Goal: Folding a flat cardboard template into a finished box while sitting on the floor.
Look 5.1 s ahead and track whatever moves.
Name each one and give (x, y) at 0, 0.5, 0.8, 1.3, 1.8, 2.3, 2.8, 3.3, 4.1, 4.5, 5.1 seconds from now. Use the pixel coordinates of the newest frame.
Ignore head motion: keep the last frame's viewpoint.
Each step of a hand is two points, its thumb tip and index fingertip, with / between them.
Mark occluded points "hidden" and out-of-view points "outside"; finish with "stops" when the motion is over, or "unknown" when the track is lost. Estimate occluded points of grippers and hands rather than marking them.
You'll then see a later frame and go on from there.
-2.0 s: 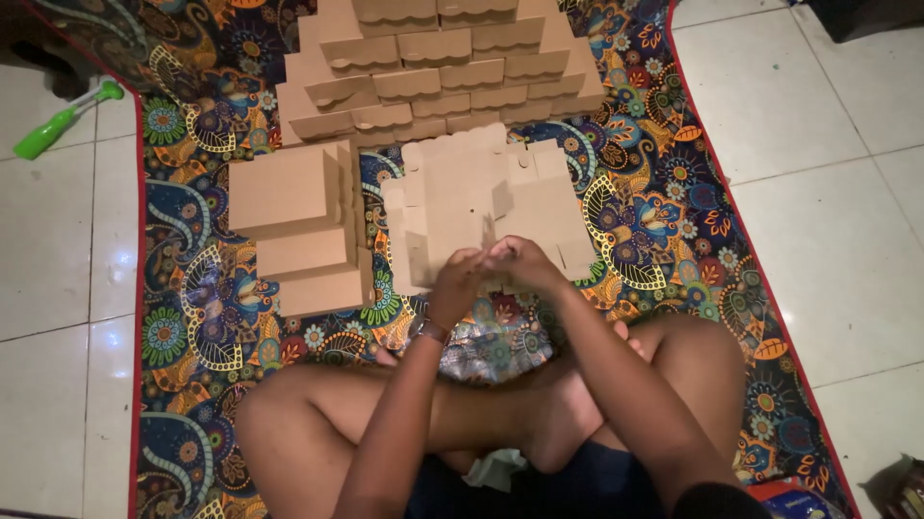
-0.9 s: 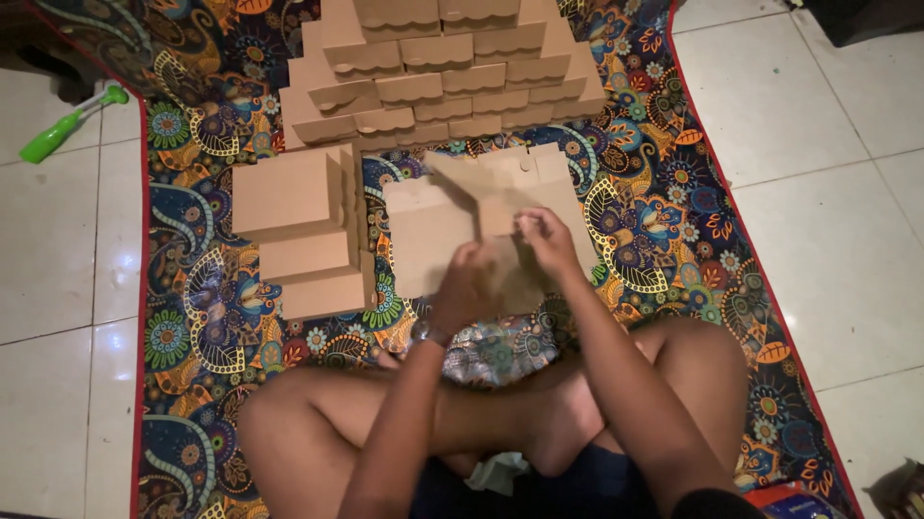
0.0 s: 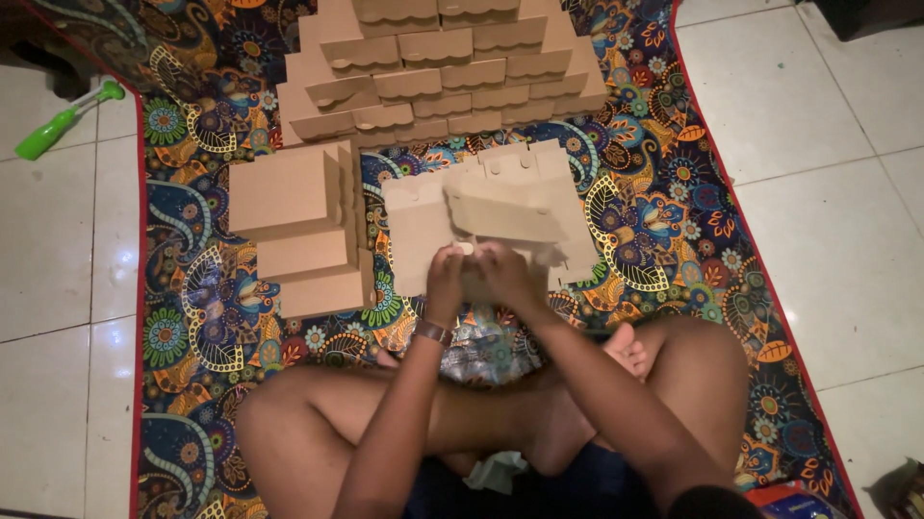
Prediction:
brown cardboard box with scalloped lid: (501, 238) (500, 238) (504, 239) (487, 231) (455, 223) (459, 222) (431, 237) (435, 233) (441, 237) stops
left hand: (463, 252)/(464, 250) (463, 257)/(465, 261) (465, 257)/(467, 259) (465, 256)/(462, 257) (425, 240)/(419, 234) (471, 248)/(448, 240) (441, 237)/(431, 222) (465, 251)/(473, 239) (469, 260)/(468, 242) stops
right hand: (473, 250)/(472, 252) (475, 259)/(473, 259) (478, 252)/(473, 254) (471, 259)/(465, 258) (505, 227)/(536, 195) (477, 245)/(513, 204) (463, 253)/(469, 245) (479, 243)/(479, 247) (480, 246)/(484, 250) (478, 249)/(482, 255) (479, 252)/(481, 258)

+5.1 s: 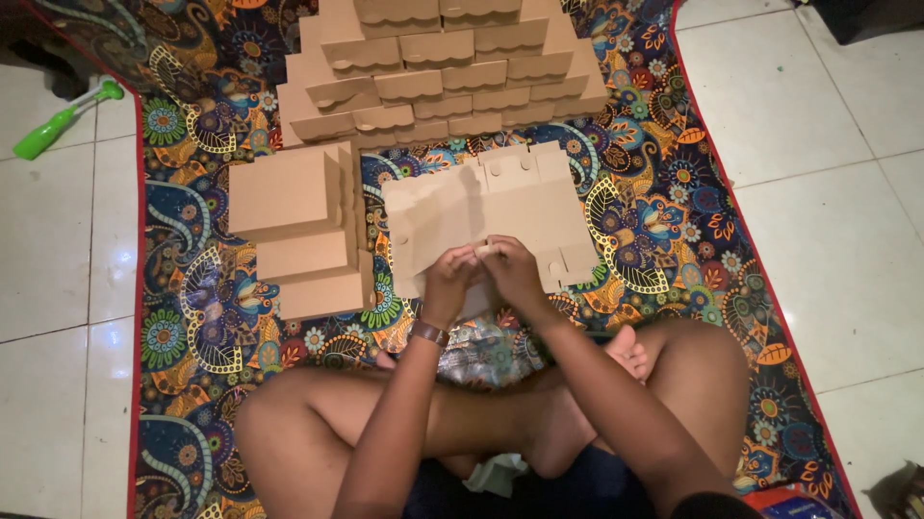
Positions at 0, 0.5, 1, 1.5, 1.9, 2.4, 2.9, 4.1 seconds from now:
brown cardboard box with scalloped lid: (445, 238) (444, 238) (448, 238) (465, 242) (467, 245) (496, 254) (492, 249) (501, 245)
left hand: (474, 261)/(472, 245) (472, 264)/(472, 248) (477, 265)/(477, 251) (428, 242)/(398, 231) (413, 241)/(406, 235) (473, 253)/(478, 246) (470, 248)/(477, 244) (482, 249)/(464, 225)
right hand: (481, 255)/(483, 260) (481, 255)/(483, 259) (481, 250)/(488, 249) (497, 246)/(499, 236) (504, 241)/(532, 210) (498, 242)/(501, 253) (480, 249)/(483, 248) (477, 249)/(479, 257)

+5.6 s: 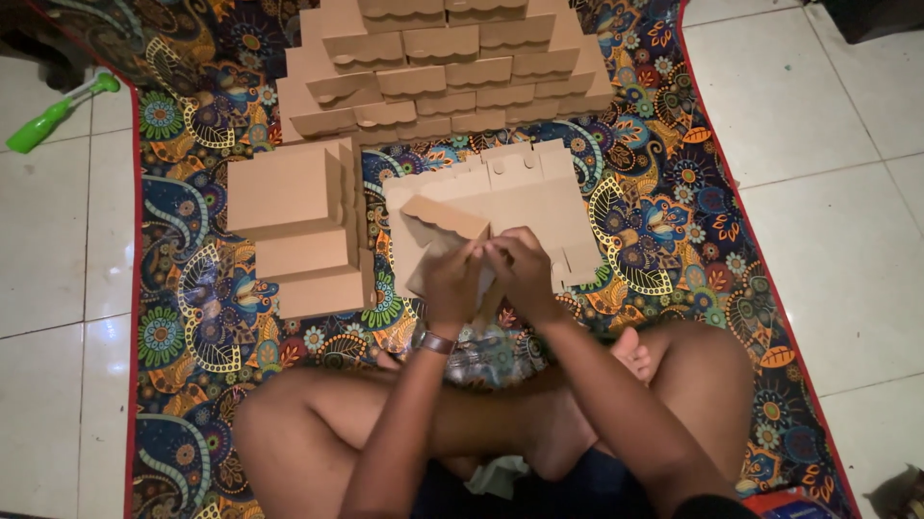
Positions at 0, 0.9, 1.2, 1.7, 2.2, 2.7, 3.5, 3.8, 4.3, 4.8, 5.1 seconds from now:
brown cardboard box with scalloped lid: (448, 251) (447, 248) (450, 245) (441, 256) (468, 255) (471, 256) (467, 253) (468, 252) (470, 240) (458, 248) (461, 246)
left hand: (482, 249)/(483, 244) (492, 263)/(475, 228) (497, 261)/(483, 232) (493, 260)/(491, 243) (434, 250)/(408, 209) (422, 274)/(434, 237) (424, 284)/(440, 253) (433, 271)/(432, 252) (452, 257)/(450, 243) (435, 242)/(404, 240) (412, 225)/(407, 222)
right hand: (485, 247)/(486, 246) (487, 244)/(490, 238) (476, 248)/(482, 236) (472, 256)/(485, 239) (521, 254)/(519, 208) (533, 248)/(510, 229) (517, 266)/(503, 254) (507, 280)/(497, 239) (501, 260)/(498, 233) (492, 289)/(483, 255) (504, 272)/(493, 251)

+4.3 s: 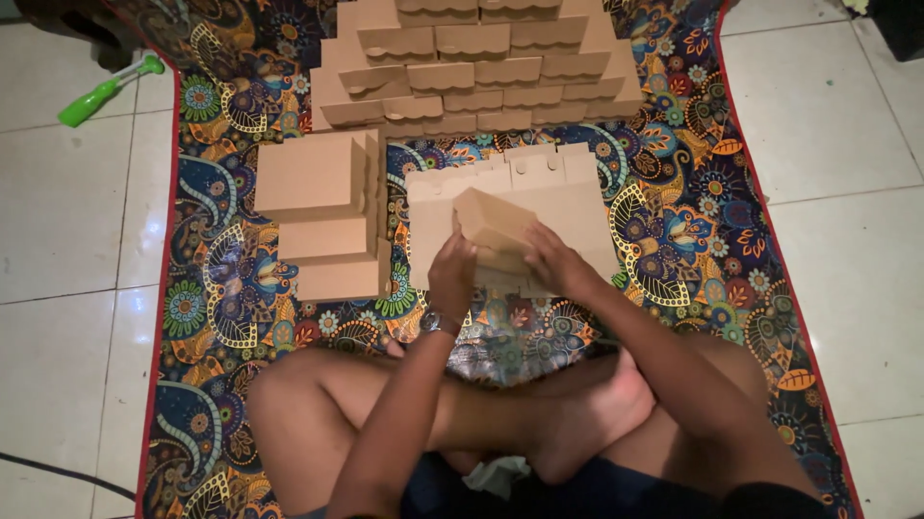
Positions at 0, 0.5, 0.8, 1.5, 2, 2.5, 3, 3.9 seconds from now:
brown cardboard box with scalloped lid: (494, 234) (480, 241) (484, 239) outside outside outside outside outside
left hand: (475, 249)/(474, 235) (459, 233)/(429, 230) (438, 215)/(433, 211) (464, 217)/(465, 206) (473, 216)/(466, 209) (477, 218)/(468, 209) (477, 220)/(468, 211) (489, 289)/(490, 256)
right hand: (524, 255)/(523, 228) (513, 284)/(506, 249) (527, 267)/(517, 245) outside outside outside outside (539, 291)/(529, 277)

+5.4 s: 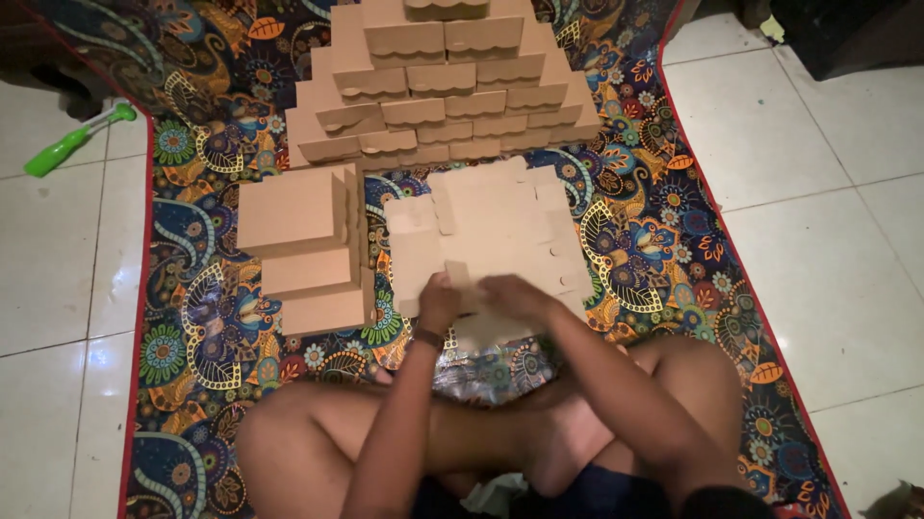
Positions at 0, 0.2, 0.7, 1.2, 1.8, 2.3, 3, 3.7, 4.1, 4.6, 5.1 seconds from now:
flat die-cut cardboard box template: (488, 251) (486, 250) (478, 244) (471, 244) (474, 244) (476, 242) (456, 243) (483, 245) stops
left hand: (461, 282)/(458, 274) (425, 273)/(425, 268) (463, 286)/(464, 288) (486, 299)/(483, 278) (490, 296)/(485, 277) (436, 281)/(443, 256) (459, 312)/(455, 282) (466, 306)/(465, 305) (460, 299)/(462, 285) (469, 329)/(465, 282) (470, 327)/(463, 283)
right hand: (485, 298)/(480, 282) (526, 283)/(539, 271) (510, 286)/(507, 274) (515, 266)/(505, 251) (513, 301)/(516, 297) (486, 288)/(485, 289) (486, 293)/(488, 284) (495, 294)/(498, 286) (493, 301)/(494, 287) (498, 292)/(500, 284) (525, 296)/(527, 299)

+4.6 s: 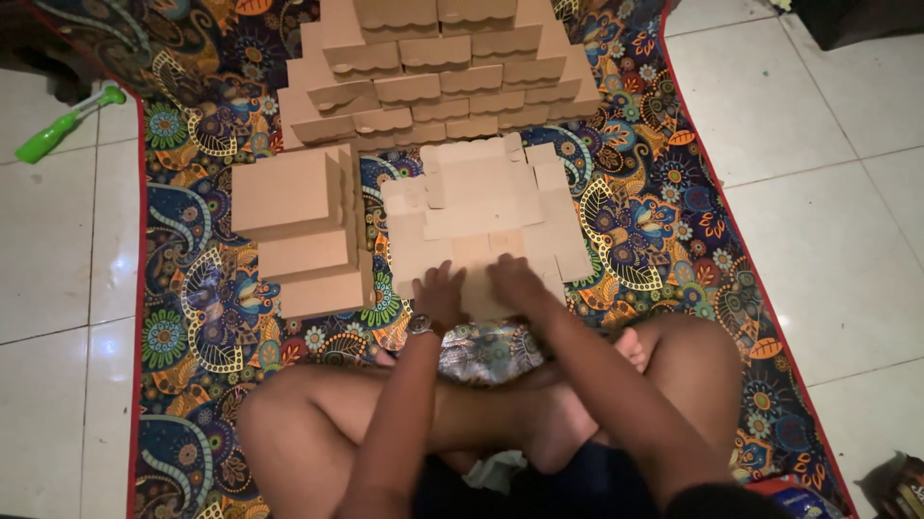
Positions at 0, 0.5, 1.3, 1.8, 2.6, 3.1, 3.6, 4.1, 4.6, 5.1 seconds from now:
flat die-cut cardboard box template: (482, 231) (478, 231) (471, 243) (482, 263) (478, 284) (477, 282) (477, 280) (477, 276) (479, 279) (479, 264)
left hand: (467, 318)/(463, 270) (469, 316)/(461, 271) (471, 319)/(463, 284) (448, 259)/(428, 245) (469, 273)/(458, 274) (457, 251)/(454, 250) (474, 249)/(458, 249) (447, 224)/(430, 198) (465, 222)/(450, 201) (443, 210)/(441, 189)
right hand: (497, 279)/(499, 272) (524, 284)/(526, 287) (524, 300)/(512, 281) (521, 264)/(524, 253) (508, 272)/(509, 269) (510, 236)/(503, 234) (502, 230)/(500, 231) (497, 226)/(504, 196) (491, 232)/(503, 197) (517, 204)/(521, 185)

